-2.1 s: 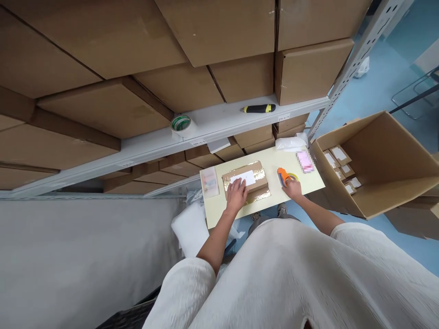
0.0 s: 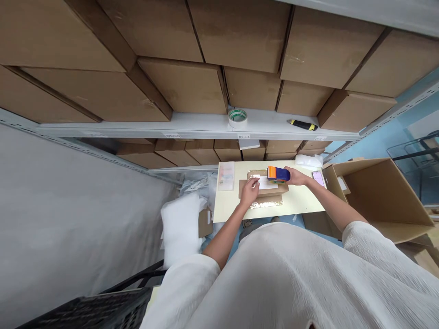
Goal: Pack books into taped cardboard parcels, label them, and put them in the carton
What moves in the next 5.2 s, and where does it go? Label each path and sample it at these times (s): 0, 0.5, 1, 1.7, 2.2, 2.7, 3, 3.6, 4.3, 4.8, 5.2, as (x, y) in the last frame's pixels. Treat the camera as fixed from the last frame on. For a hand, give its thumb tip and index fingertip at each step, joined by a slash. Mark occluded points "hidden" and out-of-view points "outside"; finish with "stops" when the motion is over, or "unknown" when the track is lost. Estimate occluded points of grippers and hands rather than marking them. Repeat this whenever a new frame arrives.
orange and blue tape dispenser: (279, 174) (280, 174) (274, 176) (276, 173) (274, 175) (273, 175) (273, 175) (274, 177) (309, 176) (308, 178) (296, 178)
left hand: (258, 183)/(260, 180) (269, 174)/(260, 172) (259, 178)/(251, 172) (235, 180)/(226, 176) (241, 184)/(235, 181) (248, 184)/(242, 180) (248, 187)/(247, 182) (261, 190)/(258, 171) stops
right hand: (285, 184)/(284, 175) (285, 184)/(284, 175) (283, 185)/(281, 176) (286, 182)/(285, 174) (286, 182)/(284, 175) (286, 182)/(283, 175) (286, 182)/(282, 176) (286, 183)/(282, 177) (321, 182)/(315, 176) (317, 185)/(312, 179) (304, 183)/(297, 176)

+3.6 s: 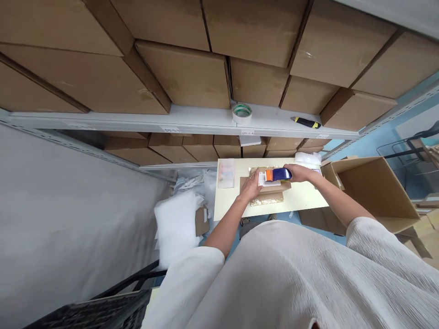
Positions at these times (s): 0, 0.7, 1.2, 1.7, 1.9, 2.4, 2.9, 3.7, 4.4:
orange and blue tape dispenser: (278, 175) (310, 174) (308, 176) (296, 176) (295, 176) (294, 180) (303, 179) (304, 182) (304, 182)
left hand: (263, 187)/(260, 169) (262, 187)/(259, 170) (261, 187)/(260, 170) (260, 186)/(259, 169) (260, 186)/(260, 169) (260, 186)/(260, 170) (260, 186)/(260, 170) (270, 189)/(271, 178) (261, 173)/(250, 159)
right hand: (289, 181)/(284, 174) (321, 180)/(316, 174) (317, 182)/(312, 176) (304, 180)/(297, 174) (302, 180)/(295, 173) (298, 187)/(295, 178) (304, 183)/(305, 182) (278, 186)/(276, 176) (286, 173)/(292, 161)

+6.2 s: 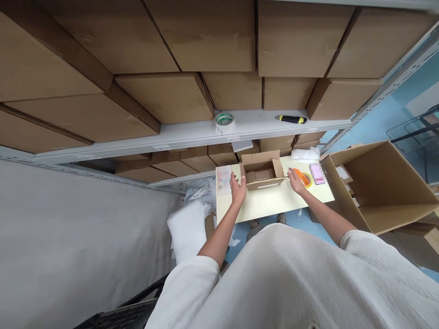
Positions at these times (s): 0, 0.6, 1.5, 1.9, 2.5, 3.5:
left hand: (243, 175)/(234, 170) (253, 189)/(253, 178) (254, 191)/(254, 187) (242, 183)/(244, 176) (223, 182)/(217, 181) (228, 186)/(226, 183)

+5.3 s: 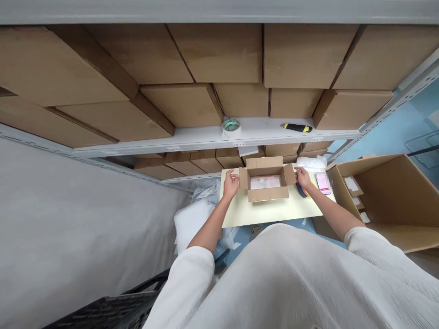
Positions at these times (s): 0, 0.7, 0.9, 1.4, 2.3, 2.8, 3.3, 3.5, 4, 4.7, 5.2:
orange and blue tape dispenser: (302, 188) (302, 188) (302, 188) (302, 188) (302, 188) (304, 186) (304, 182) (302, 176) (271, 172) (276, 173) (280, 172)
left hand: (236, 178)/(234, 169) (250, 200)/(251, 182) (250, 188)/(249, 178) (253, 184)/(244, 171) (256, 191)/(257, 181) stops
right hand: (294, 169)/(293, 168) (284, 172)/(284, 166) (282, 165)/(283, 158) (281, 170)/(285, 172) (293, 180)/(293, 179) (300, 193)/(302, 191) (306, 188)/(307, 187) (307, 180)/(305, 179) (276, 172)/(274, 171) (283, 180)/(281, 172) (287, 180)/(285, 173)

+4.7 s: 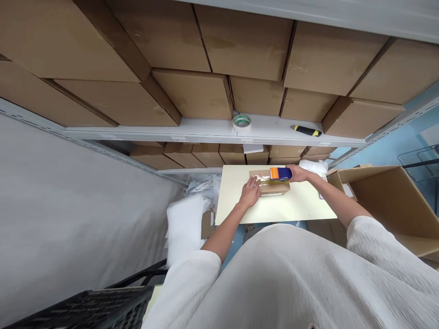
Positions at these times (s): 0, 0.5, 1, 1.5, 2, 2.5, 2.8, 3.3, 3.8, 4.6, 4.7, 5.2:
left hand: (259, 189)/(261, 180) (258, 188)/(261, 181) (271, 176)/(272, 168) (274, 175)/(272, 168) (269, 173)/(266, 168) (261, 175)/(256, 171) (258, 178)/(251, 173) (253, 178)/(245, 174) (242, 182)/(235, 179) (249, 185)/(243, 184) (247, 185)/(244, 183) (258, 187)/(256, 173)

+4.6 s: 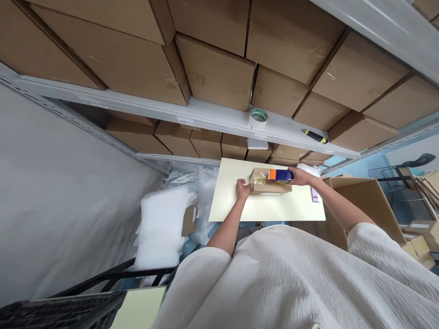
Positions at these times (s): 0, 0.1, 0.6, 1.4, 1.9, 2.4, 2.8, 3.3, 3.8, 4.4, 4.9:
orange and blue tape dispenser: (281, 175) (281, 175) (281, 176) (303, 180) (306, 182) (293, 181) (292, 185) (308, 178) (291, 134) (286, 128) (286, 128)
left hand: (251, 182)/(245, 180) (249, 182)/(246, 179) (262, 185)/(262, 170) (260, 187)/(259, 171) (259, 186)/(259, 171) (259, 186)/(260, 171) (259, 186)/(260, 171) (259, 186)/(261, 171) (260, 187)/(263, 173) (260, 187)/(264, 176) (265, 195)/(265, 181)
right hand: (289, 183)/(288, 176) (288, 183)/(288, 176) (290, 183)/(288, 176) (314, 186)/(310, 180) (317, 187)/(312, 181) (303, 186)/(297, 179) (298, 191)/(295, 182) (315, 180)/(313, 184) (296, 142)/(293, 134) (287, 155)/(285, 142) (269, 193)/(272, 179)

